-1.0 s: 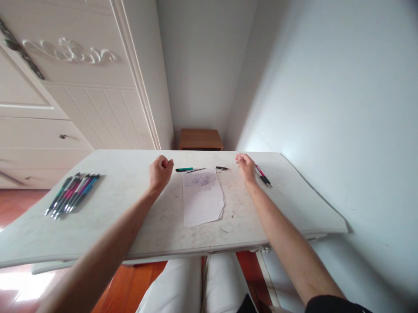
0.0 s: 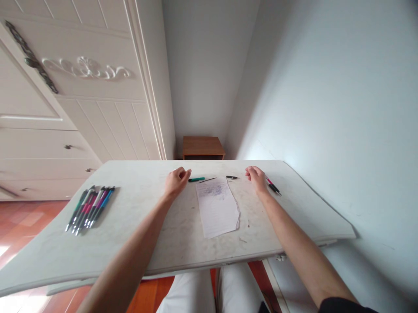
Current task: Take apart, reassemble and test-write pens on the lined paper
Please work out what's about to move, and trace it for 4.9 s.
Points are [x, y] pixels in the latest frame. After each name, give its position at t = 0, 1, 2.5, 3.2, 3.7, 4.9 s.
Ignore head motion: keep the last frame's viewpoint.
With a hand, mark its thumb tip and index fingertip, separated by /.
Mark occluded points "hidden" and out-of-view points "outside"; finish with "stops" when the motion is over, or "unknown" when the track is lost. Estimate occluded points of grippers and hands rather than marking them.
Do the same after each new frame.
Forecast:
green pen barrel: [197, 179] [194, 174] [194, 171] [202, 175] [203, 174] [206, 177]
left hand: [190, 171]/[184, 179] [193, 175]/[195, 175] [193, 173]/[195, 171] [202, 176]/[202, 175] [203, 175]/[203, 175] [204, 178]/[205, 177]
right hand: [249, 166]/[246, 171] [207, 184]/[204, 184] [212, 186]/[209, 186] [218, 172]/[217, 172] [217, 171]/[215, 171] [214, 174]/[211, 173]

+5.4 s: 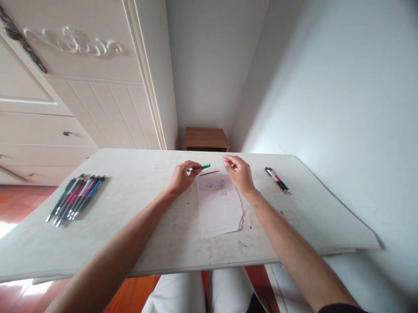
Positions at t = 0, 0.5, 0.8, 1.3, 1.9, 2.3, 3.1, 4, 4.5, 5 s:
green pen barrel: [202, 167] [199, 166] [196, 165] stops
thin ink refill: [209, 173] [209, 173] [210, 176] [209, 177] [209, 177] [210, 176] [217, 162] stops
left hand: [201, 169]/[202, 169] [198, 169]/[199, 168] [195, 168]/[197, 168] [195, 169]/[196, 168] [195, 169]/[196, 168] [194, 169]/[196, 167] [190, 164]/[193, 163] [196, 165]/[194, 162] stops
right hand: [226, 163]/[221, 157] [220, 175]/[210, 167] [219, 174]/[210, 167] [218, 175]/[210, 171] [218, 175]/[217, 178] [218, 175]/[217, 178] [225, 170]/[222, 170] [229, 159]/[229, 158] stops

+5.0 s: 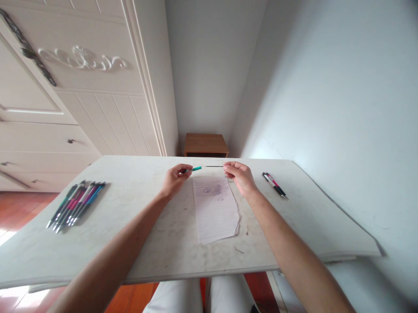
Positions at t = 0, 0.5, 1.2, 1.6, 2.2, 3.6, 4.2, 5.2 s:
green pen barrel: [193, 170] [195, 171] [197, 172] [198, 173] stops
right hand: [224, 167]/[225, 166] [224, 168]/[224, 168] [221, 169]/[222, 169] [218, 171]/[219, 170] [216, 172]/[217, 171] [227, 176]/[226, 163] [234, 181]/[231, 181] [236, 186]/[233, 186]

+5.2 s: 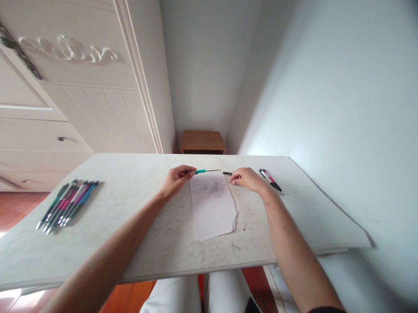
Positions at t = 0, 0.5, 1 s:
right hand: [233, 182]/[230, 183] [229, 171]/[229, 173] [227, 172]/[227, 172]

